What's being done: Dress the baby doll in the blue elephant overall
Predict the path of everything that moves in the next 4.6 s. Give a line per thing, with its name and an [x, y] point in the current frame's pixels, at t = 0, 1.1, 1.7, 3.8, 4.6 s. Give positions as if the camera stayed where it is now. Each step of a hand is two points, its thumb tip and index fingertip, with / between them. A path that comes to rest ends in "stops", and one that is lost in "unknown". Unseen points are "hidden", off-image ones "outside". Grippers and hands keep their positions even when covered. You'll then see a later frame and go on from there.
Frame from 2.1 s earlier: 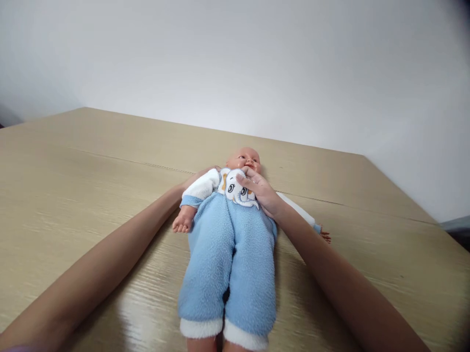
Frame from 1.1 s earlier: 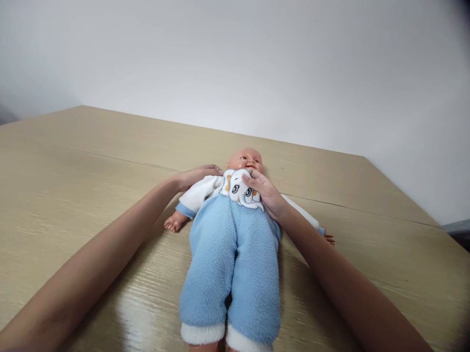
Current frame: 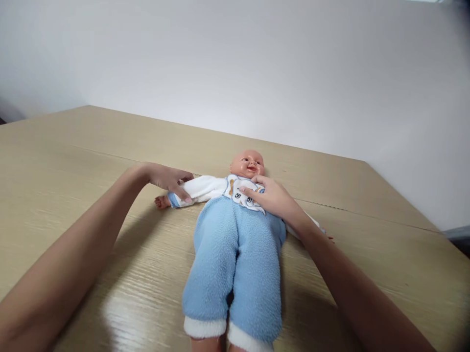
blue elephant overall: [237, 248] [234, 253] [235, 255] [233, 254] [231, 256]
left hand: [189, 203]/[198, 187] [274, 199]/[272, 195] [282, 201]/[284, 198] [261, 188]/[269, 185] [268, 187]/[260, 180]
right hand: [240, 188]/[246, 191] [310, 235]/[320, 223] [277, 199]/[286, 183] [285, 205]/[278, 198] [313, 221]/[320, 211]

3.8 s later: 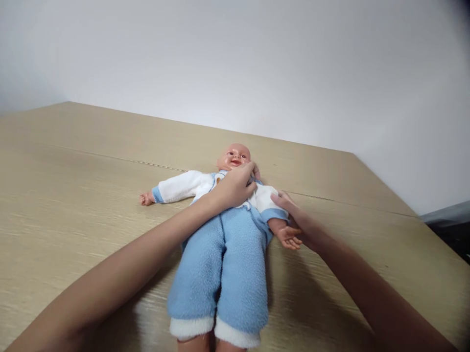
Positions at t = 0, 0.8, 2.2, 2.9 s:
left hand: [250, 182]/[257, 178] [256, 180]/[248, 174] [278, 215]/[278, 191] [275, 199]/[275, 187]
right hand: [272, 197]/[266, 191] [301, 212]/[308, 202] [290, 220]/[296, 208] [264, 238]/[257, 217]

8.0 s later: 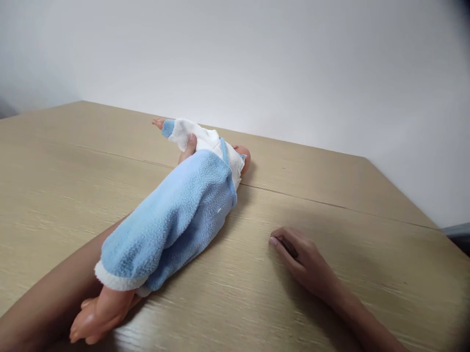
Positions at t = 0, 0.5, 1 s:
right hand: [274, 240]/[276, 249] [281, 246]/[282, 257] [280, 247]/[281, 257]

